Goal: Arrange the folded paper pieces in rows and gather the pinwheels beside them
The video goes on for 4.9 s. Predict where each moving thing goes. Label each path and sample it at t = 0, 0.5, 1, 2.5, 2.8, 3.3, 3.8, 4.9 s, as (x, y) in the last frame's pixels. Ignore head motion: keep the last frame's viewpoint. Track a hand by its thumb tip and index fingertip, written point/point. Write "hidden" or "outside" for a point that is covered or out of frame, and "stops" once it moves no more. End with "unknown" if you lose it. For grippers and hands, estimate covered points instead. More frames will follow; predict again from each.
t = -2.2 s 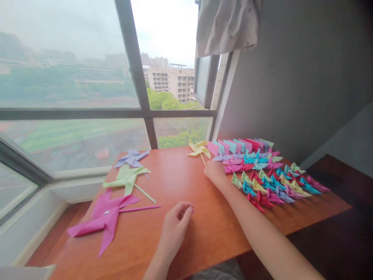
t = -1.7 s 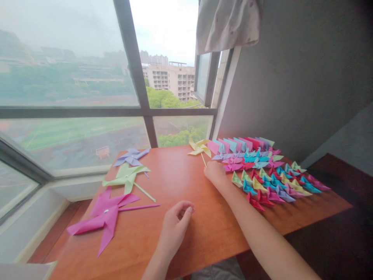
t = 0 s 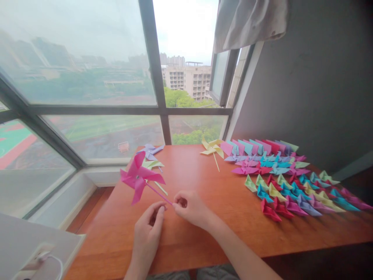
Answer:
pink paper pinwheel: (138, 177) (186, 172) (208, 181) (184, 172) (185, 172) (182, 172) (185, 171) (217, 160)
left hand: (166, 209)/(166, 205) (203, 207)/(202, 209) (216, 220)/(217, 225) (204, 203)/(203, 208) (205, 201)/(203, 206) (205, 201)/(203, 206) (207, 204)/(207, 209) (209, 210)/(210, 213)
right hand: (175, 207)/(174, 208) (215, 184)/(210, 185) (209, 180)/(207, 178) (209, 212)/(208, 218) (207, 220)/(205, 224) (208, 220)/(206, 223) (213, 217)/(211, 223) (228, 187)/(229, 191)

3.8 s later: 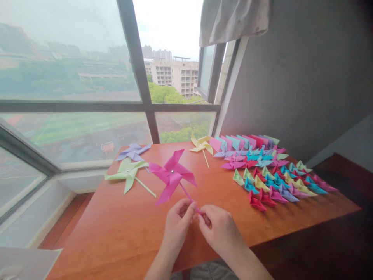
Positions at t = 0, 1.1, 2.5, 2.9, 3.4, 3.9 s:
pink paper pinwheel: (173, 172) (206, 157) stops
light green paper pinwheel: (129, 171) (129, 171) (127, 172) (118, 181) (142, 174) (191, 172)
left hand: (197, 203)/(197, 208) (199, 209)/(200, 212) (150, 213)/(152, 212) (148, 211)/(150, 210) (170, 201)/(168, 200) (198, 214)/(199, 216)
right hand: (203, 216)/(201, 222) (218, 183)/(218, 187) (154, 196)/(156, 192) (156, 199)/(155, 200) (182, 215)/(180, 221) (219, 183)/(217, 182)

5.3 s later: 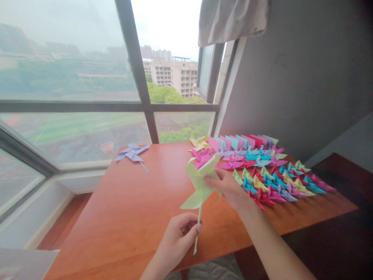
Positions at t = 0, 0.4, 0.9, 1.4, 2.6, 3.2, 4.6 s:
light green paper pinwheel: (201, 179) (201, 178) (201, 178) (175, 170) (211, 171) (215, 174) (221, 174)
lavender paper pinwheel: (132, 152) (132, 152) (132, 152) (132, 152) (132, 152) (132, 152) (144, 150)
left hand: (202, 225)/(203, 231) (203, 226)/(203, 232) (202, 226)/(203, 232) (192, 211)/(193, 213) (197, 217)/(197, 218) (198, 218)/(197, 218) (148, 164)/(144, 162)
right hand: (205, 180)/(201, 176) (205, 180)/(201, 177) (204, 180)/(200, 177) (206, 193)/(205, 198) (229, 211)/(229, 217) (230, 212)/(230, 220) (191, 219)/(191, 227)

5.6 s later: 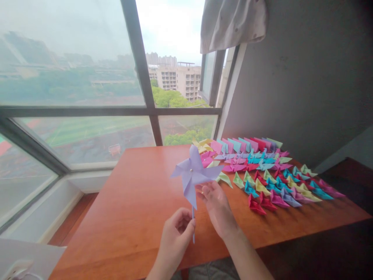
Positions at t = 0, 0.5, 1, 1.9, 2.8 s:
lavender paper pinwheel: (191, 170) (202, 177) (203, 177) (176, 168) (205, 152)
left hand: (197, 222)/(194, 225) (202, 230)/(203, 234) (203, 231)/(204, 235) (197, 209)/(193, 212) (202, 221)/(204, 223)
right hand: (205, 186)/(201, 180) (203, 179)/(205, 178) (205, 179)/(207, 178) (200, 223)/(197, 231) (213, 177)/(215, 182)

